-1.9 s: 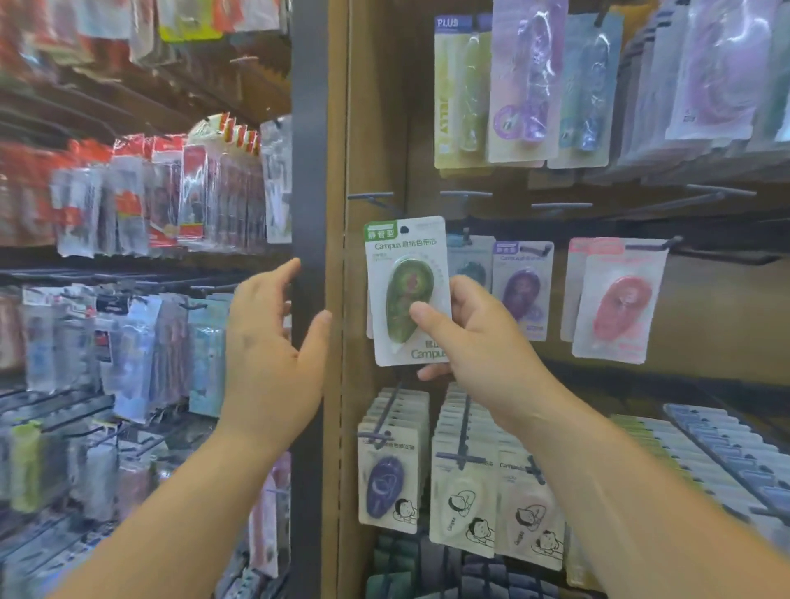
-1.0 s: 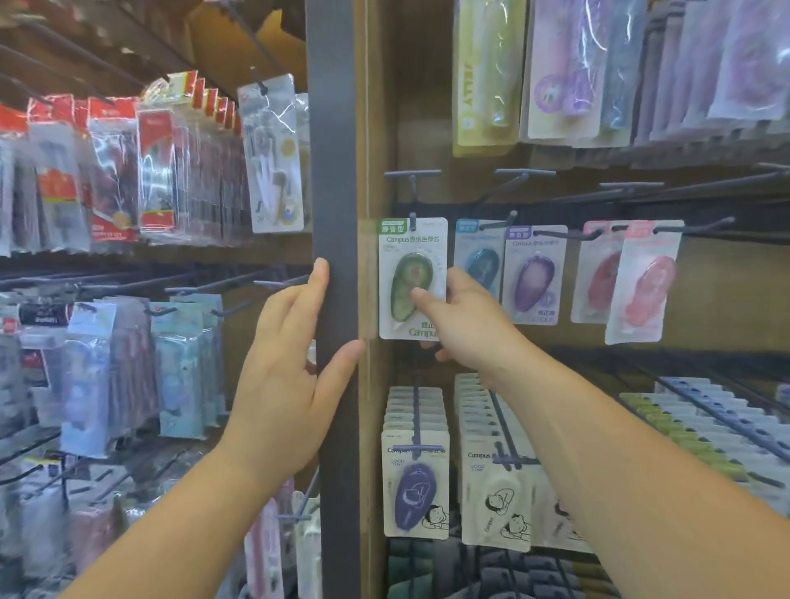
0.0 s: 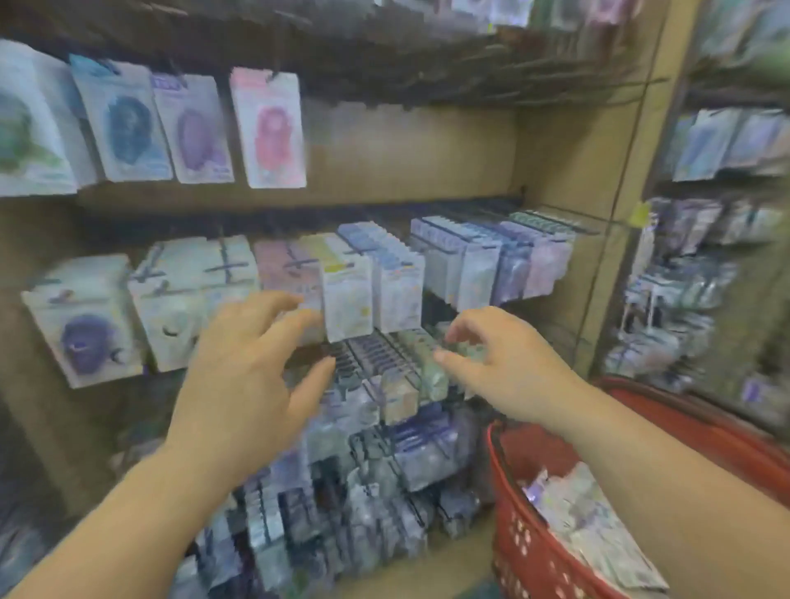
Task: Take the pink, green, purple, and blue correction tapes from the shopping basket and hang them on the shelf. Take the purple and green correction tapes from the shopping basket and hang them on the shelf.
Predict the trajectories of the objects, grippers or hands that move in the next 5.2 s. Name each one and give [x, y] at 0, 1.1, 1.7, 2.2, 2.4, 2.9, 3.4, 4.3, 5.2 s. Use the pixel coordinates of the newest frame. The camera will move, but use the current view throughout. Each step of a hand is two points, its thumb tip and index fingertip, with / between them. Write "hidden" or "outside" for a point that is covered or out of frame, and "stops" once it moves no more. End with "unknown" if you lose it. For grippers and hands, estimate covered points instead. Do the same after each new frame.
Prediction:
purple correction tape pack: hidden [657, 556] [631, 546] [632, 487] [609, 502] [619, 503] [632, 492] hidden hidden
purple correction tape pack: hidden hidden hidden hidden hidden [623, 522] [622, 468] [607, 515] [619, 479]
left hand: [324, 358]/[304, 322] [589, 540]/[545, 509] outside/[584, 558] [635, 496]/[604, 488] [598, 507]/[584, 493] [604, 496]/[587, 493] [598, 465]/[585, 463] [626, 512]/[584, 495] [637, 474]/[603, 461]
right hand: [435, 353]/[447, 345] [648, 540]/[634, 523] [661, 575]/[637, 556] [618, 480]/[622, 489] [603, 498]/[604, 505] [619, 514]/[626, 503] [627, 459]/[634, 472] [620, 557]/[592, 540] [622, 429]/[626, 451]

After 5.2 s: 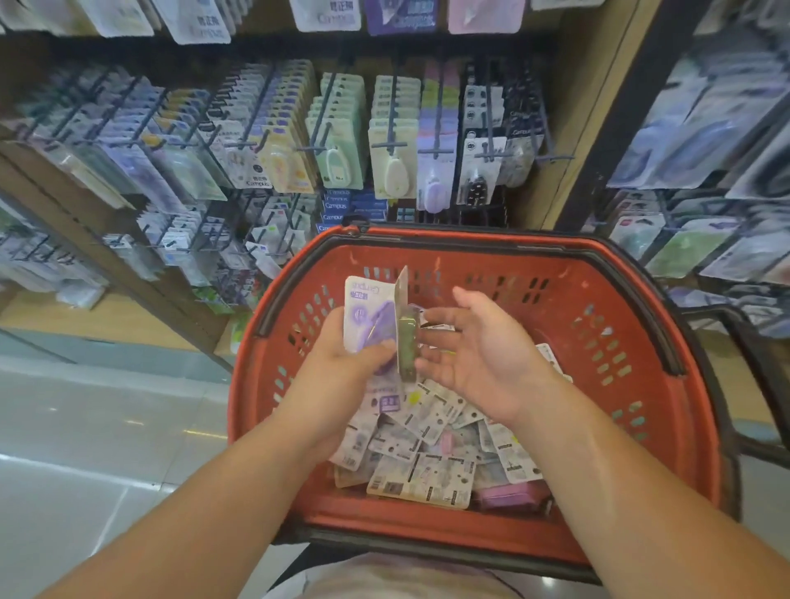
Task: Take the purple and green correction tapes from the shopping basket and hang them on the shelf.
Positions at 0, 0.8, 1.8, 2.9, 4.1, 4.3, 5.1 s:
purple correction tape pack: hidden [281, 327] [364, 320] [257, 313] hidden hidden hidden
green correction tape pack: [406, 331] [326, 346] [390, 338] [278, 329] hidden hidden hidden
purple correction tape pack: hidden [431, 358] [430, 360] [323, 339] [229, 316] [215, 312] [293, 309]
purple correction tape pack: hidden hidden hidden [418, 336] [293, 321] [280, 318] [348, 322]
purple correction tape pack: hidden hidden hidden hidden [393, 325] [399, 326] [431, 303]
left hand: [396, 348]/[386, 316] [337, 351]/[319, 319] [401, 356]/[387, 329] [326, 353]/[289, 316] [306, 351]/[290, 302] [300, 359]/[278, 301] [360, 344]/[313, 287]
right hand: [442, 294]/[419, 321] [441, 376]/[441, 334] [425, 309]/[447, 320] [442, 316]/[444, 322] [415, 316]/[419, 301] [421, 339]/[415, 314] [438, 272]/[435, 280]

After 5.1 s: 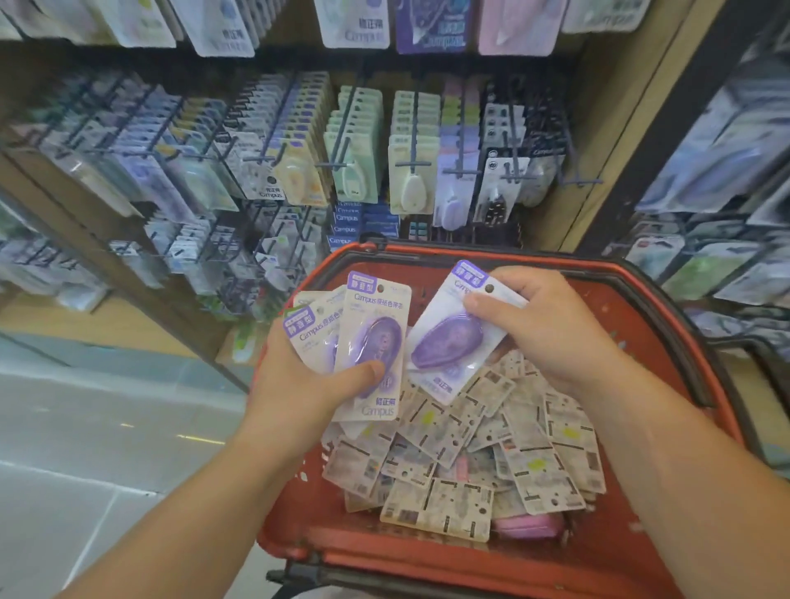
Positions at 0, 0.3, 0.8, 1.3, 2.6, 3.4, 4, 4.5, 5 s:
purple correction tape pack: [315, 333] [346, 300] [204, 210] outside outside outside outside outside outside
purple correction tape pack: [372, 347] [406, 309] [295, 216] outside outside outside outside outside outside
purple correction tape pack: [459, 331] [498, 293] [414, 178] outside outside outside outside hidden hidden
left hand: [385, 372]/[334, 309] [416, 331]/[373, 278] [322, 252]/[297, 190] outside outside outside outside outside outside
right hand: [465, 298]/[464, 307] [497, 231]/[474, 240] [391, 174]/[393, 161] outside outside outside outside outside outside

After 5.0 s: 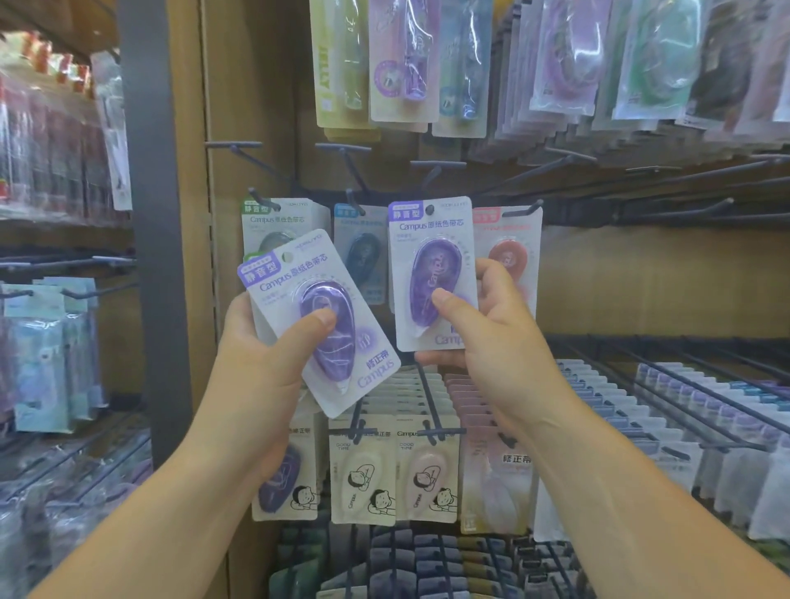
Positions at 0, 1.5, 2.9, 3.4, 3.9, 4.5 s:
green correction tape pack: hidden [332, 337] [286, 339] [316, 335] [321, 329] [307, 283]
purple correction tape pack: [320, 322] [395, 312] [419, 266] [417, 255] stops
purple correction tape pack: [433, 274] [429, 242] hidden hidden hidden hidden
left hand: [324, 311]/[304, 283] [374, 318]/[360, 280] [305, 337]/[295, 294] [324, 336]/[319, 288] [348, 339]/[319, 284] [184, 346]/[175, 289]
right hand: [437, 292]/[439, 269] [402, 321]/[408, 314] [420, 268]/[433, 269] [361, 323]/[376, 314] [336, 364]/[351, 341] [318, 305]/[325, 298]

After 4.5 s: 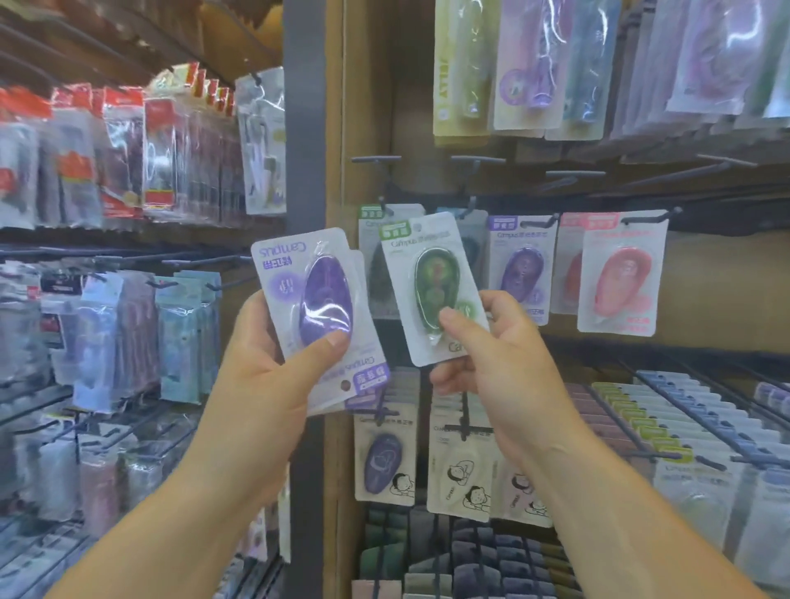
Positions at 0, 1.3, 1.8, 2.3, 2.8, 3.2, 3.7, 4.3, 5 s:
purple correction tape pack: [363, 333] [288, 331] [298, 356] [477, 364] [540, 327] [537, 392] [498, 323] [484, 287] [530, 284]
purple correction tape pack: [321, 319] [250, 309] [352, 338] [546, 356] [641, 330] [591, 354] [583, 293] [567, 278] [576, 287]
green correction tape pack: [433, 288] [387, 261] stops
left hand: [342, 342]/[326, 291] [255, 342]/[265, 282] [368, 392]/[352, 303] [501, 421]/[495, 369] [629, 386]/[607, 321] [568, 355]/[559, 325] [510, 350]/[502, 312] [475, 309]/[479, 304] [516, 292]/[523, 304]
right hand: [443, 308]/[447, 302] [387, 276]/[421, 272] [354, 320]/[405, 252] [550, 339]/[581, 317] [678, 309]/[645, 309] [609, 370]/[615, 317] [599, 308]/[600, 295] [581, 288]/[584, 280] [576, 298]/[579, 287]

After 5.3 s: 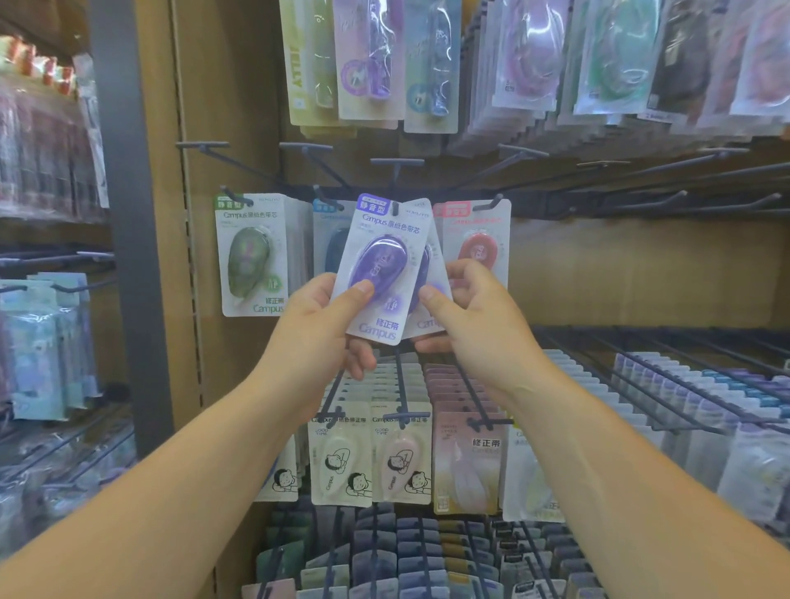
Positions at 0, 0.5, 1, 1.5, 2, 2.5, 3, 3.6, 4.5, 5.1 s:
left hand: [368, 283]/[374, 297] [384, 276]/[385, 302] [345, 294]/[326, 280] outside/[572, 596] unknown
right hand: [424, 286]/[428, 275] [416, 290]/[414, 276] [473, 307]/[451, 309] outside unknown

